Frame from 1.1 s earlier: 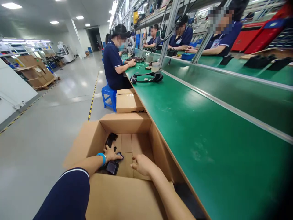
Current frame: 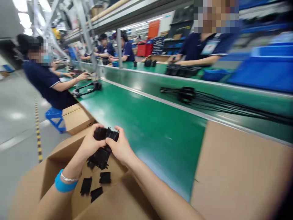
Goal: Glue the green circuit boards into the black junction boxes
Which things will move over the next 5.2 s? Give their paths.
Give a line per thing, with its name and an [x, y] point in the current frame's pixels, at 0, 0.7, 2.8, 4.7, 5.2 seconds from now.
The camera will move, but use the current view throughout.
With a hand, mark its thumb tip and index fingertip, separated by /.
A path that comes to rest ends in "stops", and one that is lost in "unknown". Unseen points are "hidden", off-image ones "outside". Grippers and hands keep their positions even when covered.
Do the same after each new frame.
left hand: [108, 141]/[104, 127] [271, 157]/[259, 144] [172, 141]/[169, 140] unknown
right hand: [108, 139]/[115, 128] outside outside unknown

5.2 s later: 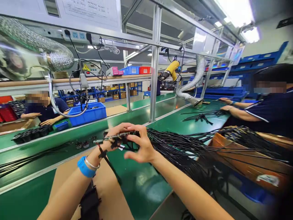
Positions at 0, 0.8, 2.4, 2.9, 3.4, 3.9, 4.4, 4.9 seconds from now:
round green circuit board with cables: hidden [95, 123] [77, 138] [70, 139] [92, 163] [84, 160] [81, 161] [81, 161]
round green circuit board with cables: hidden [90, 127] [72, 141] [68, 147] [92, 178] [86, 186] [86, 186] [85, 176]
round green circuit board with cables: hidden [81, 133] [59, 146] [56, 158] [90, 194] [83, 202] stops
round green circuit board with cables: hidden [68, 141] [42, 154] [42, 167] [87, 217] outside stops
round green circuit board with cables: hidden [52, 152] [16, 163] [18, 178] outside hidden hidden hidden
left hand: [128, 137]/[134, 129] [90, 133]/[95, 135] [52, 151]/[84, 141] [69, 159]/[79, 153] [66, 217]/[74, 200] [64, 174]/[64, 181] [67, 182]/[68, 179] [70, 188]/[72, 189]
right hand: [124, 153]/[126, 138] [116, 130]/[116, 125] unknown

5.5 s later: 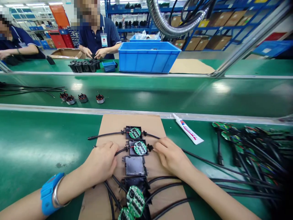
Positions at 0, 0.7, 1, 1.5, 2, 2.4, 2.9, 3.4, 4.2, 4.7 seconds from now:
round green circuit board with cables: [140, 148] [135, 144] [136, 143] [140, 148] [133, 146] stops
round green circuit board with cables: [136, 200] [133, 198] [133, 199] [133, 199] [133, 200] [136, 183] [135, 165] stops
round green circuit board with cables: [126, 216] [126, 216] [126, 216] [126, 216] [126, 216] [126, 216] [126, 216] outside [136, 191] [137, 190]
left hand: [113, 156]/[116, 154] [122, 201]/[124, 191] [114, 148]/[115, 144] [114, 147]/[115, 148] [118, 183]/[120, 176] [117, 183]/[121, 179] [117, 174]/[121, 167] outside/[120, 213] [114, 193]/[117, 189] [103, 219]/outside
right hand: [158, 148]/[157, 153] [149, 169]/[147, 164] [159, 153]/[155, 152] [166, 147]/[159, 150] [145, 175]/[143, 169] [143, 198]/[143, 183] [150, 169]/[146, 164] outside [154, 178]/[154, 182] outside

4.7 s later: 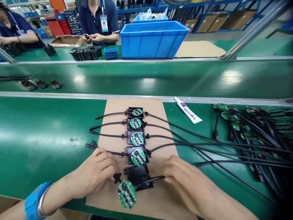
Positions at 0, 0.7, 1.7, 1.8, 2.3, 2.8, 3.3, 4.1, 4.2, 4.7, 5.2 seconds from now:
round green circuit board with cables: [127, 194] [138, 185] [137, 181] stops
white glue tube: [188, 111] [188, 111] [139, 97] [138, 95] [147, 86] [141, 102] [146, 105] [150, 102] [150, 103] [147, 115] [155, 121]
left hand: [113, 172]/[116, 175] [111, 173]/[115, 175] [140, 90]/[141, 96] [138, 86]/[140, 94] [142, 94]/[147, 101] [138, 132]/[141, 120] [137, 131]/[140, 120] [137, 131]/[140, 121] [137, 131]/[140, 120] [127, 147]/[137, 133] [126, 146]/[136, 133]
right hand: [171, 175]/[167, 180] [177, 162]/[175, 167] [146, 99]/[144, 85] [145, 96]/[142, 81] [162, 47]/[149, 68] [135, 75]/[136, 87] [137, 77]/[139, 90] [142, 76]/[143, 88] [143, 76]/[145, 88] [138, 88]/[140, 101] [143, 95]/[144, 106]

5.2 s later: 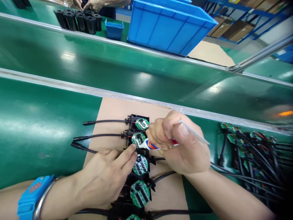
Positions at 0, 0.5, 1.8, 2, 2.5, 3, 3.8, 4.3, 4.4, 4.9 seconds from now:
white glue tube: [165, 142] [176, 134] [182, 188] [180, 181] outside outside outside hidden hidden hidden
left hand: [121, 172]/[137, 154] [123, 172]/[136, 154] [124, 199]/[136, 187] [124, 201]/[136, 188] outside/[137, 219] outside outside outside outside outside
right hand: [180, 122]/[172, 139] [187, 115]/[178, 132] [208, 175]/[195, 189] [204, 167]/[191, 180] unknown

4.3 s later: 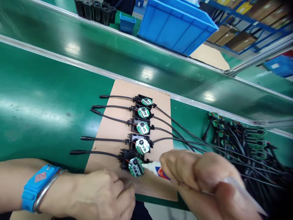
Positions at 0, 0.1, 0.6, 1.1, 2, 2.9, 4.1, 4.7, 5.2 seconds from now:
round green circuit board with cables: [136, 167] [136, 167] [136, 167] [136, 167] hidden [134, 165] [134, 159] [131, 159] hidden
white glue tube: [176, 175] [172, 176] [162, 177] [168, 180] [162, 181] [193, 108] stops
left hand: [126, 207]/[135, 196] [125, 209]/[134, 196] [125, 199]/[133, 187] [125, 198]/[132, 186] [181, 219]/[176, 206] [114, 160]/[123, 155] [122, 161]/[126, 162] [121, 161]/[125, 162] unknown
right hand: [227, 181]/[206, 187] [209, 186]/[194, 191] [173, 181]/[167, 187] [191, 183]/[180, 190] unknown

